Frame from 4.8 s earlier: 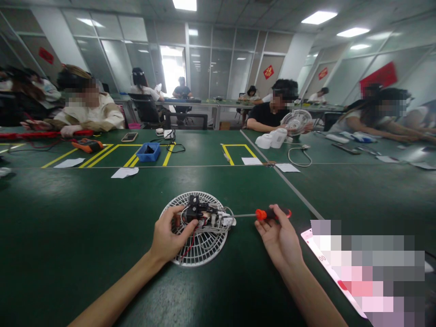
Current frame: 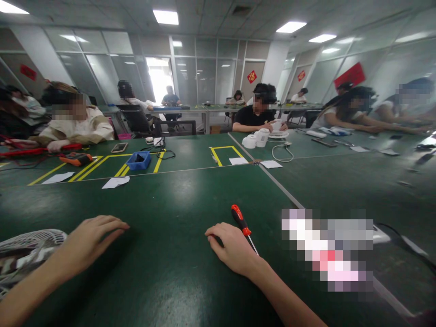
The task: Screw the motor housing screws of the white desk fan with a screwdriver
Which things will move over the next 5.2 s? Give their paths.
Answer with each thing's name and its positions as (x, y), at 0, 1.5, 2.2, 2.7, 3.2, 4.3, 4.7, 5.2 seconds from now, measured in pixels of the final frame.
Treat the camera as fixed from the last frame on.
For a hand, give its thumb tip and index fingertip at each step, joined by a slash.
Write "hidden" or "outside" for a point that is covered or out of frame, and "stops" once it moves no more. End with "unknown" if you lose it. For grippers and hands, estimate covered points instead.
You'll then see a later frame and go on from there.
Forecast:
white fan grille with motor: (20, 254) (20, 254) (122, 233) (156, 226) (191, 219) (192, 215) stops
right hand: (210, 236)/(204, 238) (201, 248)/(200, 224) (201, 246)/(203, 221) (215, 229)/(210, 220) (219, 228)/(211, 223) (212, 237)/(199, 241) (210, 238)/(203, 244) (211, 238)/(203, 239)

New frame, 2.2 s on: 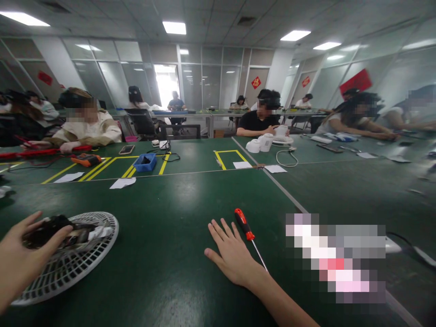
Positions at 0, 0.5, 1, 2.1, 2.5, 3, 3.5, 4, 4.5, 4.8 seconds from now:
white fan grille with motor: (130, 233) (161, 226) (196, 221) (196, 217) stops
right hand: (205, 248)/(207, 224) (219, 232)/(214, 223) (224, 230)/(216, 226) (217, 240)/(204, 243) (214, 241)/(207, 246) (215, 241)/(208, 241) (215, 241)/(207, 236) stops

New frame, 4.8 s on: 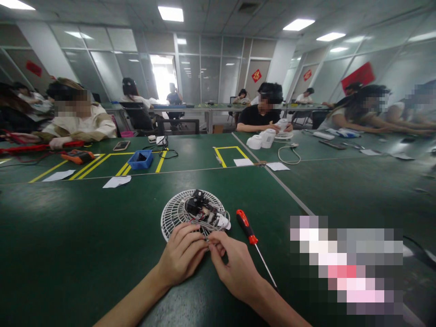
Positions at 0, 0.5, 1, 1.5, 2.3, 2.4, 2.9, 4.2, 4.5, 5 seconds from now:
red and black screwdriver: (253, 239) (253, 239) (253, 239) (253, 239) (248, 229) (248, 229) (247, 231) (246, 231) (241, 233) (245, 223)
left hand: (202, 246)/(207, 245) (199, 248)/(203, 248) (199, 248)/(202, 250) (201, 246)/(204, 245) (202, 243)/(205, 242) (203, 243)/(204, 242) (205, 244)/(204, 244) (198, 241)/(203, 240) (195, 240)/(202, 239) (193, 239)/(200, 239)
right hand: (213, 245)/(205, 243) (218, 244)/(211, 249) (218, 242)/(208, 248) (218, 242)/(208, 249) (243, 220)/(240, 207) (243, 222)/(240, 208) (242, 226)/(240, 210) (241, 224)/(243, 207) (237, 218)/(243, 201) (247, 208)/(257, 199)

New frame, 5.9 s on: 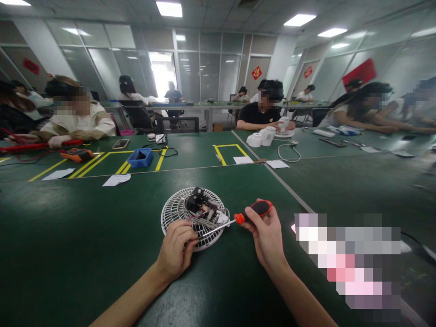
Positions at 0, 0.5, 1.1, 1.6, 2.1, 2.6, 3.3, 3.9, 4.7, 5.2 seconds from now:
red and black screwdriver: (241, 218) (241, 218) (240, 219) (240, 219) (239, 219) (240, 217) (238, 217) (237, 218) (237, 217) (256, 208)
left hand: (192, 237)/(197, 237) (191, 237)/(196, 237) (190, 237)/(195, 237) (190, 237)/(194, 236) (190, 237)/(193, 236) (193, 235)/(195, 235) (190, 231)/(196, 227) (191, 232)/(195, 227) (192, 232)/(195, 220) (194, 229)/(178, 205)
right hand: (245, 206)/(256, 202) (245, 206)/(256, 202) (248, 212)/(257, 200) (249, 214)/(256, 201) (245, 209)/(255, 202) (246, 206)/(258, 206) (243, 210)/(256, 202) (250, 208)/(254, 203) (254, 208)/(255, 202) (273, 203)/(274, 199)

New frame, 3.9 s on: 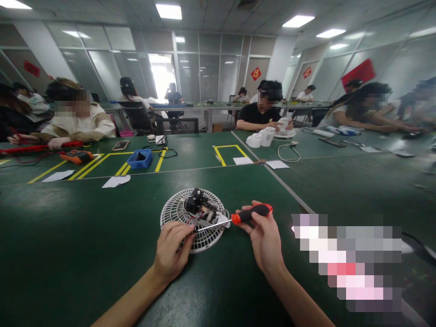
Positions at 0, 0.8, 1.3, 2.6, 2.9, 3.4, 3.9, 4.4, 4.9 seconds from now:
white fan grille with motor: (193, 219) (193, 219) (194, 220) (191, 227) (189, 229) stops
red and black screwdriver: (237, 219) (237, 218) (256, 209) (247, 209) stops
left hand: (190, 234)/(194, 229) (191, 234)/(194, 222) (194, 230)/(177, 206) (198, 213)/(183, 201) (199, 214)/(182, 201) (201, 213)/(183, 199) stops
right hand: (250, 209)/(254, 204) (254, 209)/(254, 203) (273, 204)/(274, 200) (260, 201)/(267, 204) (258, 204)/(266, 208) (256, 206)/(271, 199) (259, 206)/(267, 207) (255, 202)/(269, 201) (259, 208)/(266, 204)

